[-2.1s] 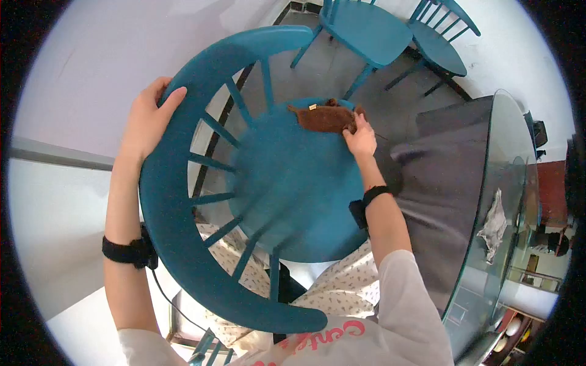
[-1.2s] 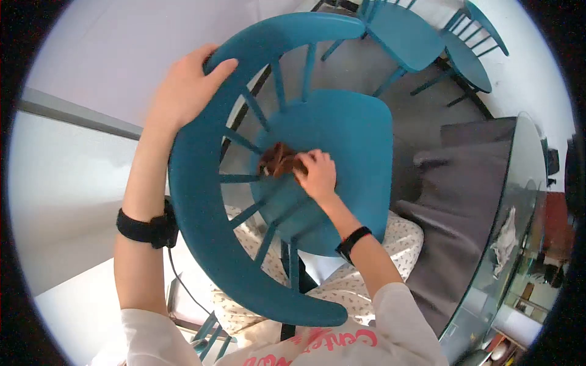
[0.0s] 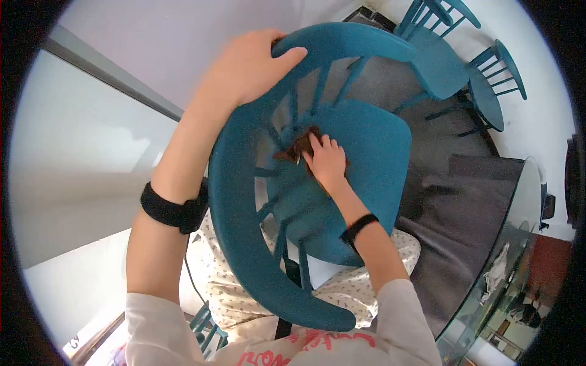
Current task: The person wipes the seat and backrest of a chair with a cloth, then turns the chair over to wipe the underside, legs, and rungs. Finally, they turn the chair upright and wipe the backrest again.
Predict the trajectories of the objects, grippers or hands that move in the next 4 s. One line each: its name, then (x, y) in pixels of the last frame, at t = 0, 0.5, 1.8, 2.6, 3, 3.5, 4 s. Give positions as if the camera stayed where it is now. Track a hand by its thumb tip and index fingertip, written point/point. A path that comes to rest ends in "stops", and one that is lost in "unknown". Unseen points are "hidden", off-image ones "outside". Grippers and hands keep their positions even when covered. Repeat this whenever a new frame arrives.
teal wooden spindle-back chair: (307, 188) (306, 192) (308, 174) (275, 199) (282, 205) (316, 223) (360, 269)
brown cleaning cloth: (302, 148) (312, 156) (364, 30) (226, 95) (230, 296) (207, 249) (341, 341)
left hand: (299, 51)/(279, 39) (292, 42)/(280, 43) (239, 55)/(250, 50) (132, 93)/(159, 66) (97, 101)/(134, 67) (150, 118)/(183, 92) (283, 164)/(286, 144)
right hand: (305, 154)/(312, 134) (313, 144)/(319, 132) (374, 38)/(380, 16) (227, 89)/(224, 68) (251, 303)/(231, 293) (228, 260)/(209, 244) (347, 344)/(343, 344)

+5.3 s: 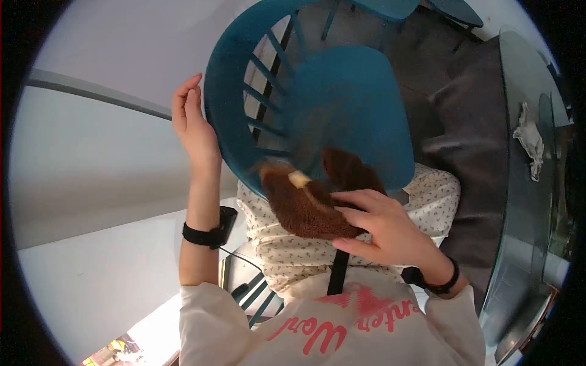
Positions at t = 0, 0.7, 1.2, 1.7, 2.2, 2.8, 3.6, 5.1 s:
teal wooden spindle-back chair: (307, 105) (294, 92) (297, 79) (298, 77) (303, 87) (321, 98) (320, 107) (315, 98)
brown cleaning cloth: (316, 199) (252, 164) (248, 52) (310, 20) (228, 86) (332, 197) (332, 195) (285, 149)
left hand: (198, 86)/(208, 77) (181, 105)/(195, 87) (235, 108)/(210, 80) (221, 91)/(210, 78) (194, 88)/(203, 79) (206, 78)/(212, 75) (211, 74)/(215, 71) (208, 78)/(219, 71)
right hand: (338, 241)/(337, 211) (275, 185)/(258, 164) (252, 39)/(245, 26) (315, 15)/outside (240, 88)/(226, 75) (349, 200)/(330, 190) (338, 182)/(335, 178) (278, 137)/(265, 118)

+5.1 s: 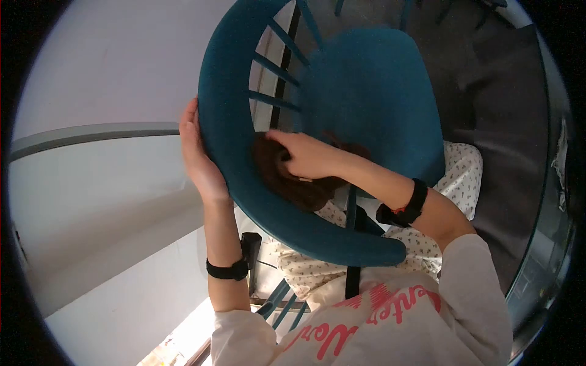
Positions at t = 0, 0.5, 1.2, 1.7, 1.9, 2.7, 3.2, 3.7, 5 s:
teal wooden spindle-back chair: (325, 114) (326, 118) (328, 112) (327, 107) (330, 105) (333, 120) (322, 110) (303, 153) (286, 120)
brown cleaning cloth: (295, 176) (317, 162) (281, 142) (303, 140) (304, 139) (309, 116) outside (204, 164) (238, 231)
left hand: (181, 124)/(197, 100) (189, 122)/(202, 98) (191, 123)/(197, 102) (196, 118)/(198, 99) (196, 121)/(196, 102) (199, 132)/(187, 107) (197, 132)/(187, 110) (155, 166)/(158, 139) (131, 196)/(121, 182)
right hand: (285, 164)/(268, 139) (316, 167)/(306, 148) (282, 147)/(264, 122) (300, 150)/(291, 123) (305, 148)/(296, 121) (310, 110)/(307, 93) outside (209, 164)/(195, 156) (234, 228)/(221, 218)

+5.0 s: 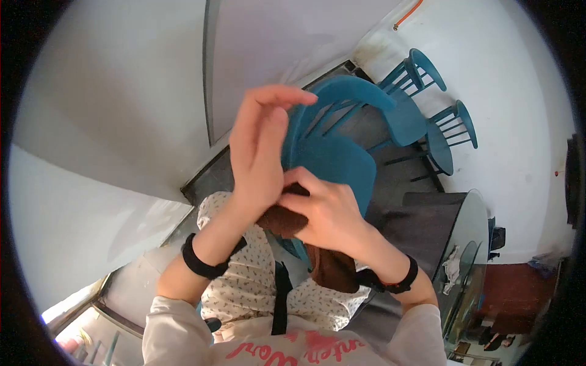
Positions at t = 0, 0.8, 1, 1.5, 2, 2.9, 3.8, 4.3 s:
teal wooden spindle-back chair: (330, 169) (325, 176) (322, 178) (340, 186) (340, 186) (345, 202) (370, 190) (374, 182)
brown cleaning cloth: (298, 224) (343, 97) (365, 111) (410, 138) (371, 194) (235, 179) (402, 146) (384, 171)
left hand: (271, 108)/(287, 90) (318, 202)/(304, 203) (317, 200)/(299, 203) (351, 188)/(352, 170) (341, 138)/(328, 92) (226, 141)/(236, 118) (408, 189)/(386, 143) (409, 190)/(371, 144)
right hand: (285, 221)/(285, 205) (354, 79)/(357, 72) (385, 93)/(389, 88) (436, 131)/(430, 120) (382, 270)/(362, 210) (369, 268)/(374, 212) (372, 189)/(368, 180) (391, 196)/(400, 202)

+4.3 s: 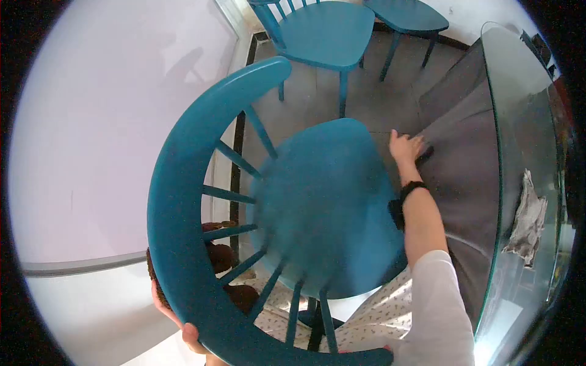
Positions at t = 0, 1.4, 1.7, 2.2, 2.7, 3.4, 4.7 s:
teal wooden spindle-back chair: (284, 215) (326, 262) (347, 257) (352, 250) (347, 251) (362, 267) (361, 266)
brown cleaning cloth: (211, 264) (206, 285) (278, 326) (321, 364) (323, 365) (385, 357) (401, 356)
left hand: (182, 329)/(153, 276) (220, 301)/(200, 271) outside/(315, 353) outside outside outside outside
right hand: (397, 130)/(415, 126) outside/(371, 340) outside/(417, 333) (447, 355)/(431, 339) outside/(426, 349) outside/(430, 348) outside/(468, 338)

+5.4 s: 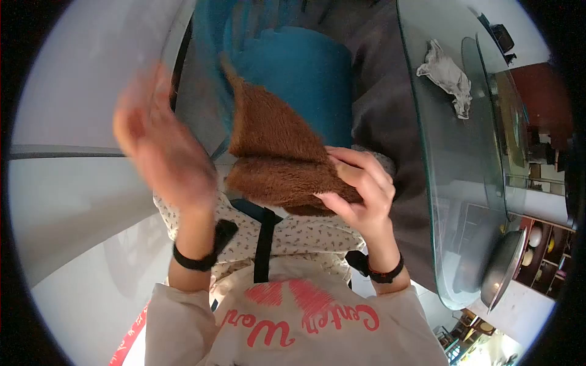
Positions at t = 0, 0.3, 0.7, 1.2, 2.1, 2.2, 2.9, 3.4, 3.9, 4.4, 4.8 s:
teal wooden spindle-back chair: (270, 73) (254, 90) (282, 96) (263, 88) (251, 71) (244, 72) (261, 74) (259, 83) (253, 102) (230, 115) (237, 109)
brown cleaning cloth: (282, 156) (324, 171) (371, 194) (391, 202) (293, 128) (285, 89) (301, 136) (313, 158) (264, 26) outside (207, 44)
left hand: (177, 143)/(179, 90) (248, 78)/(226, 20) (356, 97)/(351, 51) (353, 100)/(340, 25) (300, 88)/(300, 53) (278, 47)/(269, 11) (324, 221)/(289, 153) (345, 212)/(323, 160) (246, 46)/(231, 5) (216, 9)/outside (250, 83)/(213, 51)
right hand: (313, 198)/(331, 164) (348, 186)/(363, 173) (391, 192)/(398, 179) (421, 202)/(434, 180) (379, 183)/(385, 184) (373, 196)/(379, 190) (376, 251)/(379, 212) (339, 226)/(375, 173) (334, 255)/(349, 241) (318, 259)/(342, 235) (345, 220)/(373, 193)

